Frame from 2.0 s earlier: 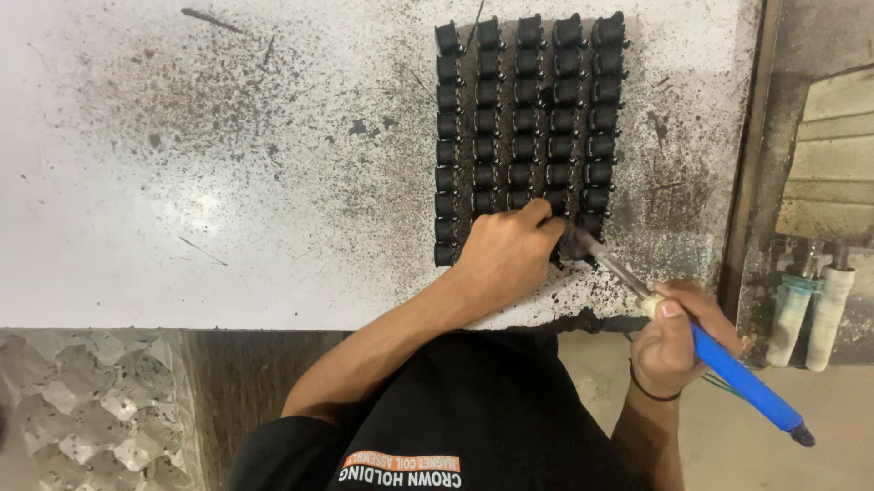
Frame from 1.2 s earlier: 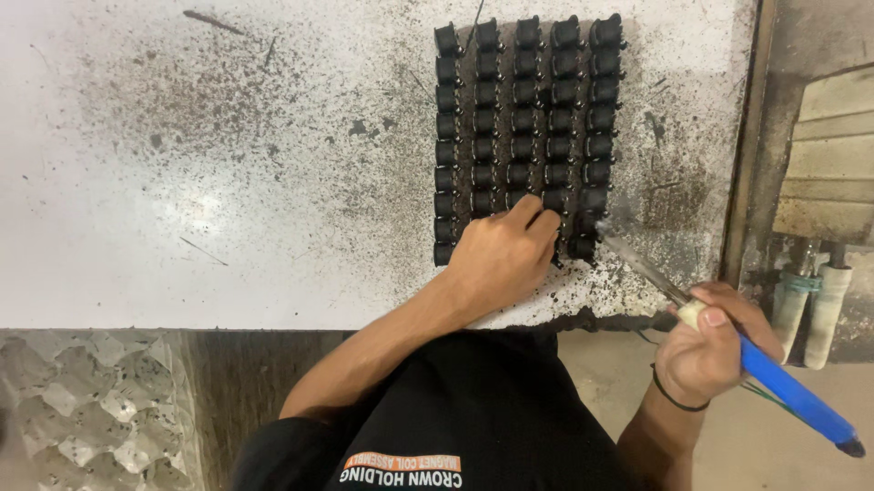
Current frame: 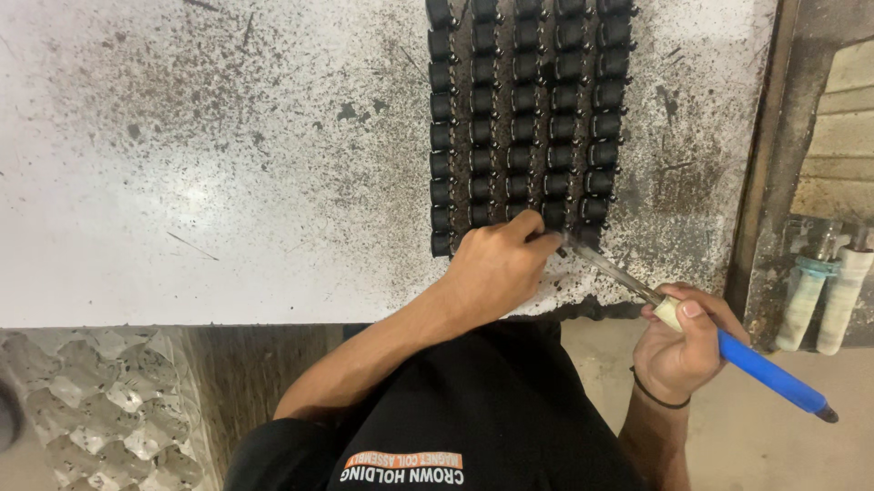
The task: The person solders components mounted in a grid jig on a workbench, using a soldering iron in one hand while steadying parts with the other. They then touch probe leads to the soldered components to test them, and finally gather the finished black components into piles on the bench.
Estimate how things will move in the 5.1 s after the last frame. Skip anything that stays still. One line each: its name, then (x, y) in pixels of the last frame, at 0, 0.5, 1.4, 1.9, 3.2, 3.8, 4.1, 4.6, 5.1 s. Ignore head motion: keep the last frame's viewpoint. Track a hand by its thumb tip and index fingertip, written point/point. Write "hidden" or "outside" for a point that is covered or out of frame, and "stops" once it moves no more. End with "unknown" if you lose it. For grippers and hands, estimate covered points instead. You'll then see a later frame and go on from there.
blue-handled soldering iron: (699, 331) (696, 341) (727, 360) outside outside stops
white-handled soldering iron: (851, 273) (851, 273) (851, 273) (851, 273) (829, 373) (873, 285) (866, 356) (685, 220) (798, 64)
thin solder wire: hidden hidden hidden hidden (680, 385) (677, 388) (680, 369) (600, 286) (532, 217)
left hand: (536, 259)/(555, 239) (539, 263)/(556, 239) (548, 263)/(553, 242) (628, 314)/(683, 313) (663, 384)/(682, 377) (657, 386)/(673, 384) (663, 366)/(683, 365) (670, 291)/(683, 287) outside
right hand: (694, 309)/(674, 299) (683, 318)/(670, 304) (720, 348)/(720, 328) outside (800, 380)/(826, 389) (851, 303)/outside (842, 370)/outside (584, 371)/(629, 353) (858, 81)/(826, 50)

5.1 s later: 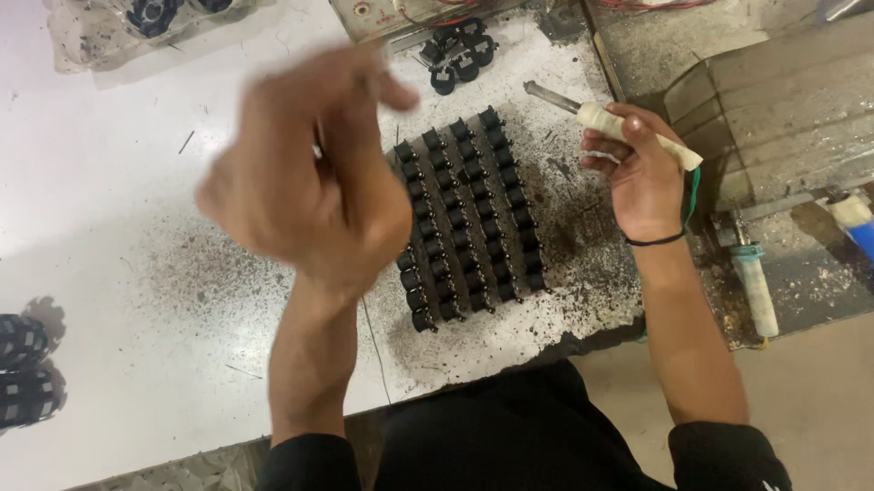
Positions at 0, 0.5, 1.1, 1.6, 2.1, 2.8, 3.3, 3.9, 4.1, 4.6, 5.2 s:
white-handled soldering iron: (606, 123) (583, 131) (581, 131) (585, 130) (583, 129) (604, 125) (591, 146) (591, 146) (592, 146) (592, 145) (604, 168)
thin solder wire: (478, 276) (430, 247) (431, 245) (434, 245) (437, 242) (436, 239) (444, 252) (444, 251) (447, 249) (443, 254) (447, 273)
left hand: (331, 112)/(362, 104) (481, 118)/(487, 114) (487, 114)/(489, 115) (486, 118)/(491, 117) (489, 115)/(491, 115) (487, 107)/(485, 108) (491, 137)/(498, 132) (496, 135)/(496, 138) (492, 140)/(498, 134) (491, 137)/(495, 134) (493, 159)/(503, 148)
right hand: (637, 123)/(617, 111) (597, 132)/(587, 123) (595, 134)/(585, 123) (599, 129)/(591, 120) (598, 129)/(590, 119) (621, 130)/(610, 120) (611, 146)/(600, 138) (610, 145)/(597, 138) (614, 142)/(604, 136) (611, 145)/(600, 138) (624, 170)/(614, 161)

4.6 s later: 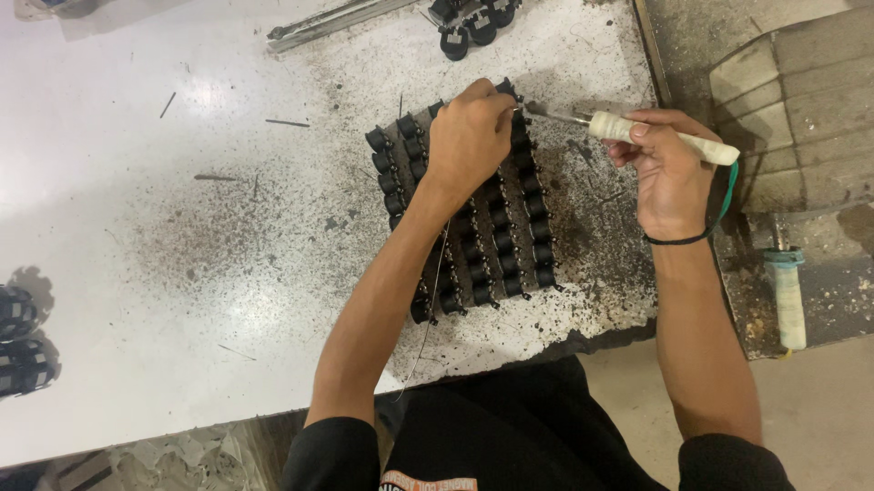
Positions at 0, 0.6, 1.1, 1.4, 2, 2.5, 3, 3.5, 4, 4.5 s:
white-handled soldering iron: (621, 130) (633, 158) (627, 159) (630, 161) (627, 160) (635, 189) (627, 192) (627, 194) (631, 191) (636, 193)
thin solder wire: (445, 243) (448, 265) (449, 268) (451, 272) (449, 265) (444, 288) stops
left hand: (505, 113)/(510, 110) (506, 141)/(518, 128) (514, 136)/(519, 135) (517, 140)/(518, 139) (514, 136)/(519, 132) (510, 157)/(518, 146) (522, 159)/(525, 161) stops
right hand: (644, 131)/(632, 121) (656, 161)/(645, 150) (653, 160)/(639, 147) (658, 160)/(644, 150) (652, 161)/(639, 151) (662, 194)/(649, 180) (651, 195)/(639, 183) (653, 197)/(642, 184) (655, 197)/(644, 184) (665, 201)/(653, 186)

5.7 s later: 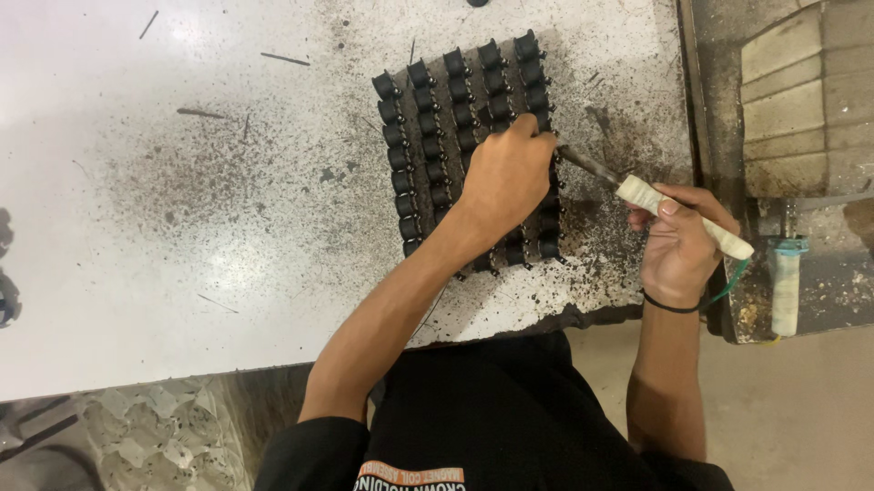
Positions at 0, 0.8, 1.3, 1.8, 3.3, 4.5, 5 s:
white-handled soldering iron: (646, 198) (649, 196) (653, 226) (648, 223) (641, 234) (678, 240) (647, 256)
thin solder wire: (437, 300) (431, 299) (431, 308) (430, 317) (429, 316) (422, 327) hidden
left hand: (537, 156)/(542, 151) (542, 145)/(542, 143) (537, 182)/(553, 167) (541, 183)/(546, 177) (539, 181)/(543, 179) (534, 190)/(540, 173) (540, 211)/(548, 200)
right hand: (674, 202)/(662, 191) (676, 201)/(665, 189) (682, 237)/(672, 221) (679, 227)/(668, 215) (673, 244)/(662, 229) (703, 256)/(694, 241) (676, 271)/(662, 255)

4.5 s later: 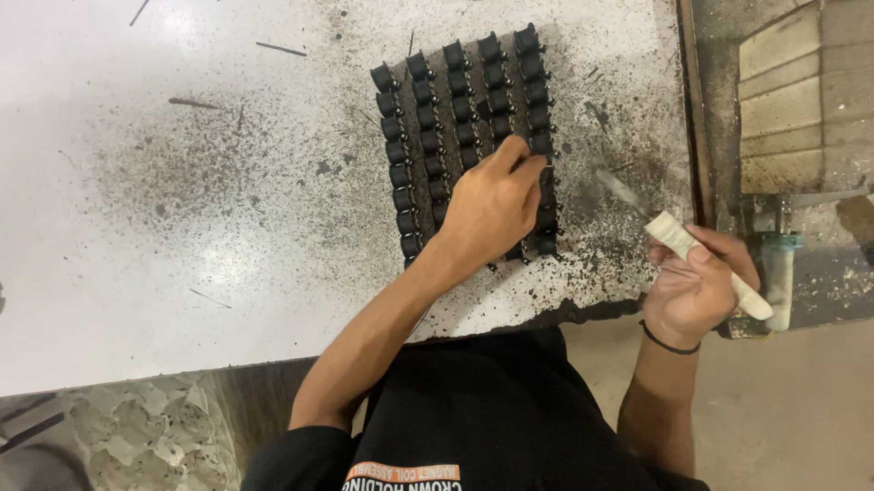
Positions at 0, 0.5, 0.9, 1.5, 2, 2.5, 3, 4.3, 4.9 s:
white-handled soldering iron: (675, 236) (644, 252) (646, 251) (645, 253) (648, 252) (682, 256) (644, 281) stops
left hand: (533, 185)/(540, 167) (538, 206)/(547, 195) (545, 211)/(553, 195) (541, 204)/(547, 197) (539, 204)/(549, 199) (540, 203)/(540, 194) (531, 234)/(548, 217) stops
right hand: (700, 252)/(690, 237) (673, 267)/(658, 251) (674, 263)/(661, 246) (673, 267)/(660, 252) (676, 269)/(663, 252) (711, 273)/(697, 259) (675, 296)/(659, 280) stops

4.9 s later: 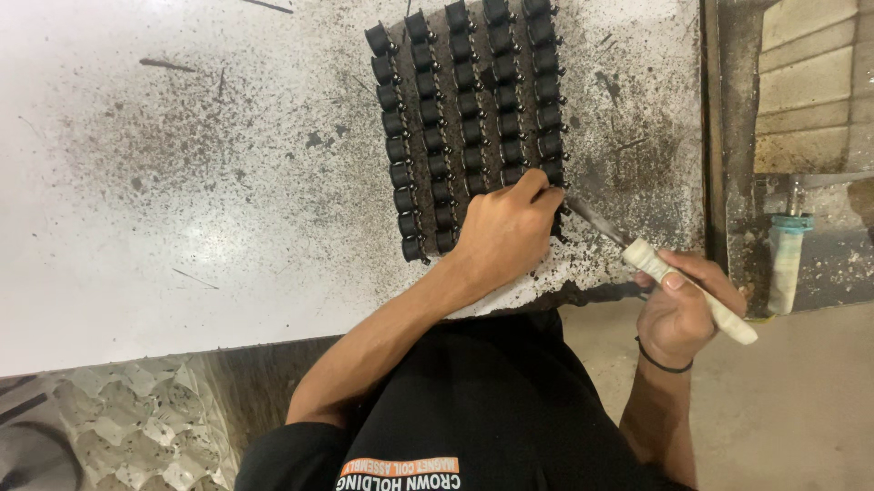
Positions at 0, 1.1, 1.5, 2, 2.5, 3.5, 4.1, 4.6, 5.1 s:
white-handled soldering iron: (650, 262) (703, 278) (649, 294) (649, 294) (648, 295) (644, 305) outside (868, 244) hidden
left hand: (544, 212)/(555, 200) (542, 214)/(544, 204) (533, 242)/(554, 222) (546, 243)/(554, 224) (540, 237)/(554, 223) (544, 237)/(555, 223) (549, 241)/(560, 215) (289, 257)/(304, 256) (267, 276)/(266, 268)
right hand: (680, 281)/(667, 263) (729, 297)/(722, 281) (677, 310)/(666, 295) (680, 311)/(664, 296) (678, 316)/(667, 299) (679, 326)/(682, 306) outside outside outside

